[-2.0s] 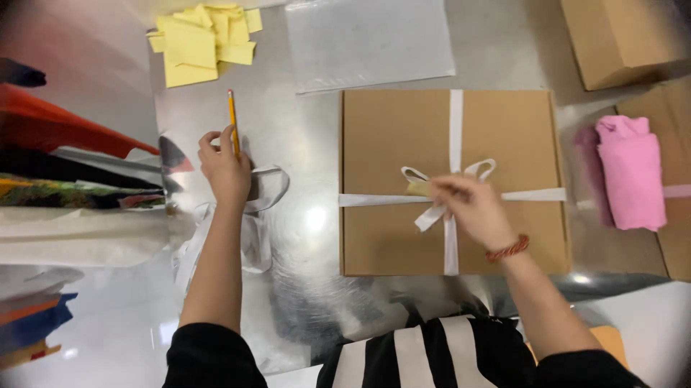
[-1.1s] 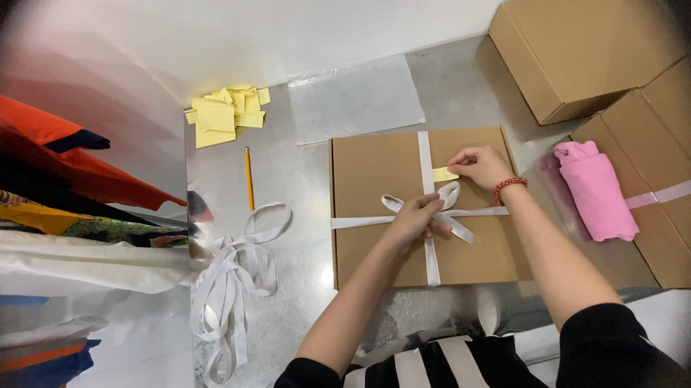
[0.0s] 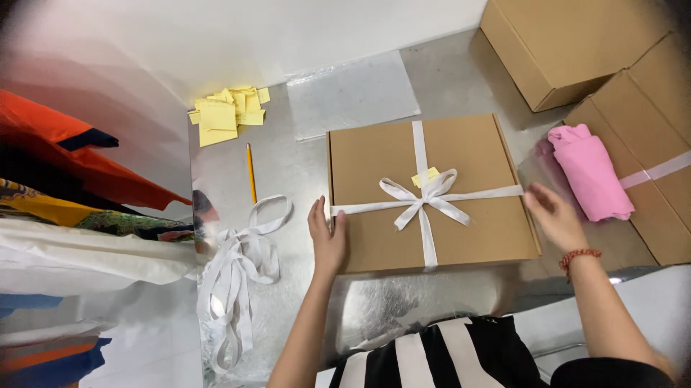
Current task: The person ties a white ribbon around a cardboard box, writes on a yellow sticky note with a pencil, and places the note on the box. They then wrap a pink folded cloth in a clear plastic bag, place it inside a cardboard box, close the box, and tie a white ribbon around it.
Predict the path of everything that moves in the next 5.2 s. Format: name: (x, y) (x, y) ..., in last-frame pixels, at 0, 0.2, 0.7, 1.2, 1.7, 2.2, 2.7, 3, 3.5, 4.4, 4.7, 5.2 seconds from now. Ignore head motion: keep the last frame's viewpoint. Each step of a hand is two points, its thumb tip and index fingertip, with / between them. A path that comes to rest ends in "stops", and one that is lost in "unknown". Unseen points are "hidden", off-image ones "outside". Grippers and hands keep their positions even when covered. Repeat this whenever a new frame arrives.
small yellow sticky note: (425, 177) (427, 176) (417, 150) outside hidden hidden hidden hidden hidden hidden hidden hidden
cardboard box tied with white ribbon: (428, 196) (426, 193) (419, 172) (433, 8) hidden hidden hidden hidden outside hidden hidden hidden
clear plastic bag: (352, 95) (352, 95) (352, 95) (352, 95) (352, 95) (352, 95) (352, 95) (352, 95) (352, 95) (352, 95) (354, 81) (377, 109)
left hand: (340, 214)/(323, 198) (334, 219)/(337, 210) (324, 201)/(318, 181) (217, 43)/(234, 27) unknown
right hand: (526, 196)/(530, 185) (524, 210)/(519, 213) (527, 185)/(513, 188) (655, 29)/(599, 44) unknown

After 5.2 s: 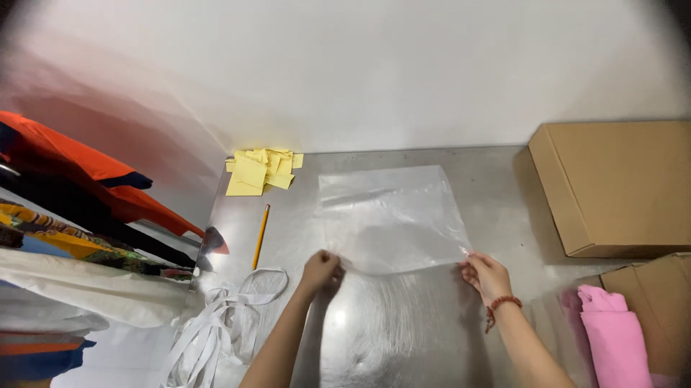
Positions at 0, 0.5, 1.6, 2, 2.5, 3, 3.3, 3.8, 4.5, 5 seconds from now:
clear plastic bag: (391, 219) (420, 337) outside outside outside outside outside (467, 384) (456, 351) (461, 359)
left hand: (343, 261)/(339, 261) (348, 326)/(345, 327) (410, 339)/(401, 317) (439, 290)/(463, 281) (342, 279)/(363, 278) (375, 286)/(376, 241) (347, 272)/(319, 236) (382, 372)/(383, 351) outside outside
right hand: (466, 256)/(468, 253) (506, 333)/(502, 319) (553, 387)/(551, 373) (468, 385)/(429, 382) outside outside outside outside outside outside

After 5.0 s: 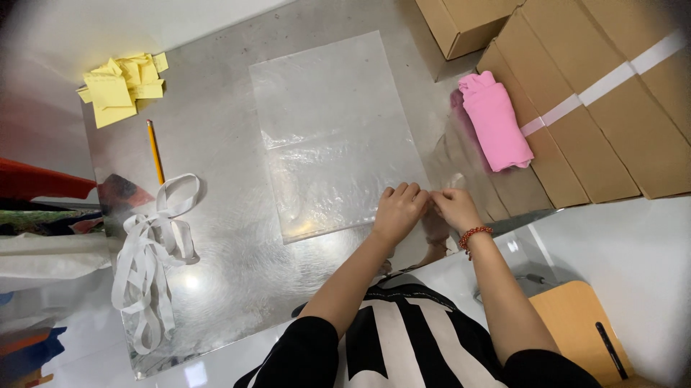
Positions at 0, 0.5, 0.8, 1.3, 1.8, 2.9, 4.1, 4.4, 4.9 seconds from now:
clear plastic bag: (339, 138) (335, 135) (335, 134) (339, 135) (343, 134) (320, 143) (337, 133) (348, 137) (350, 109)
left hand: (423, 199)/(419, 202) (345, 212)/(343, 216) (283, 234)/(281, 239) (326, 235)/(313, 224) (332, 227)/(324, 216) (294, 224)/(292, 194) (298, 224)/(313, 197) (316, 219)/(339, 188) (318, 195)/(332, 154)
right hand: (432, 194)/(432, 206) (429, 183)/(429, 190) (432, 168)/(434, 177) (438, 171)/(439, 180) (445, 170)/(444, 183) (313, 177)/(313, 147) (314, 164)/(316, 124) (331, 146)/(318, 106) (328, 99)/(314, 50)

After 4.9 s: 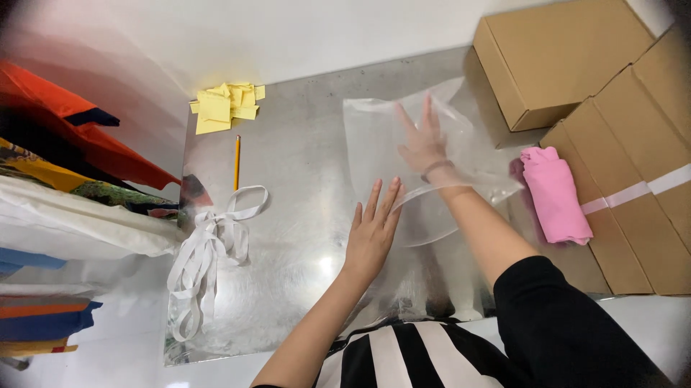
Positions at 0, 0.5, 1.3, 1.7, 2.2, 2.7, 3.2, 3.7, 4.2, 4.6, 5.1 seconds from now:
clear plastic bag: (421, 156) (405, 148) (411, 161) (407, 165) (411, 166) (413, 165) (407, 184) (412, 183) (412, 182) (410, 171) (407, 166)
rolled pink cloth: (555, 196) (555, 196) (545, 189) (518, 211) (526, 248) (440, 264) (409, 196) (414, 193) (404, 174) (391, 144) (372, 120)
left hand: (379, 225)/(402, 190) (380, 232)/(403, 199) (387, 252)/(401, 232) (383, 253)/(392, 236) (384, 249)/(396, 233) (390, 245)/(404, 213) (376, 275)/(409, 248) (380, 244)/(373, 253) (383, 252)/(380, 264) (387, 252)/(381, 259) (365, 209)/(362, 220)
right hand: (400, 145)/(397, 104) (419, 186)/(439, 146) (549, 196)/(571, 189) (506, 224)/(539, 214) (518, 252)/(554, 247) (446, 274)/(460, 234) (391, 224)/(401, 192) (424, 232)/(411, 213) (408, 209)/(398, 192) (393, 174)/(385, 158) (375, 147)/(366, 132)

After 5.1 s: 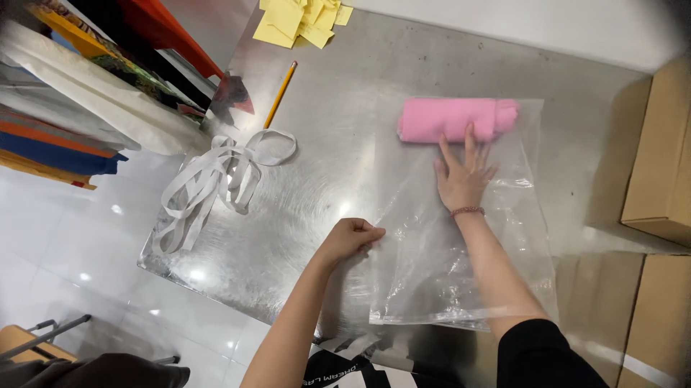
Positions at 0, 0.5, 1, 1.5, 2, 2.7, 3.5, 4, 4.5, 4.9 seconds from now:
clear plastic bag: (461, 210) (457, 219) (448, 225) (437, 231) (393, 253) (393, 229) (396, 235) (392, 236) (386, 247) (390, 244)
rolled pink cloth: (456, 120) (453, 123) (453, 123) (453, 123) (429, 153) stops
left hand: (385, 232)/(376, 239) (373, 233)/(369, 238) (383, 265)/(365, 238) (357, 273)/(344, 232) (289, 288)/(299, 229) (401, 194)/(411, 165) (379, 211)/(379, 183) (325, 261)/(324, 230) (304, 273)/(302, 241) (279, 271)/(291, 248)
right hand: (439, 160)/(439, 137) (467, 218)/(515, 205) (470, 302)/(505, 293) (478, 355)/(464, 352) (480, 253)/(510, 241) (410, 183)/(433, 159) (386, 203)/(405, 181) (410, 275)/(430, 257) (334, 309)/(351, 282) (389, 316)/(407, 295)

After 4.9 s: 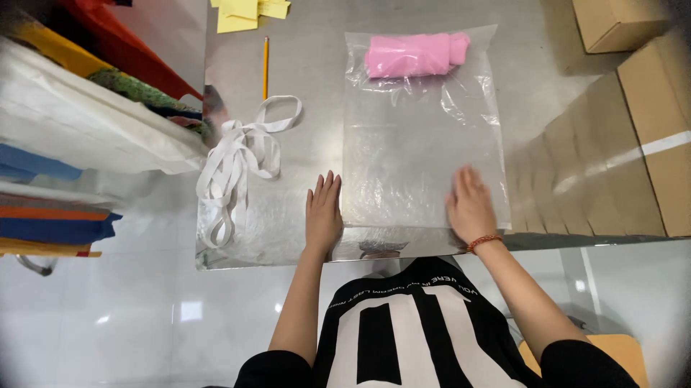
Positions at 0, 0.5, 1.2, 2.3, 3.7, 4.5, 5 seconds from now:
clear plastic bag: (424, 129) (425, 132) (424, 127) (420, 136) (427, 133) (425, 146) (427, 142)
rolled pink cloth: (416, 55) (416, 55) (416, 55) (415, 59) (421, 100) (420, 117) (420, 117)
left hand: (336, 203)/(339, 177) (349, 219)/(348, 214) (346, 192)/(347, 196) (347, 130)/(343, 133) (342, 172)/(347, 177) (398, 172)/(383, 149) (381, 173)/(363, 144)
right hand: (448, 194)/(454, 172) (361, 216)/(360, 214) (397, 203)/(402, 202) (486, 130)/(492, 133) (512, 173)/(511, 186) (424, 170)/(424, 149) (494, 168)/(510, 149)

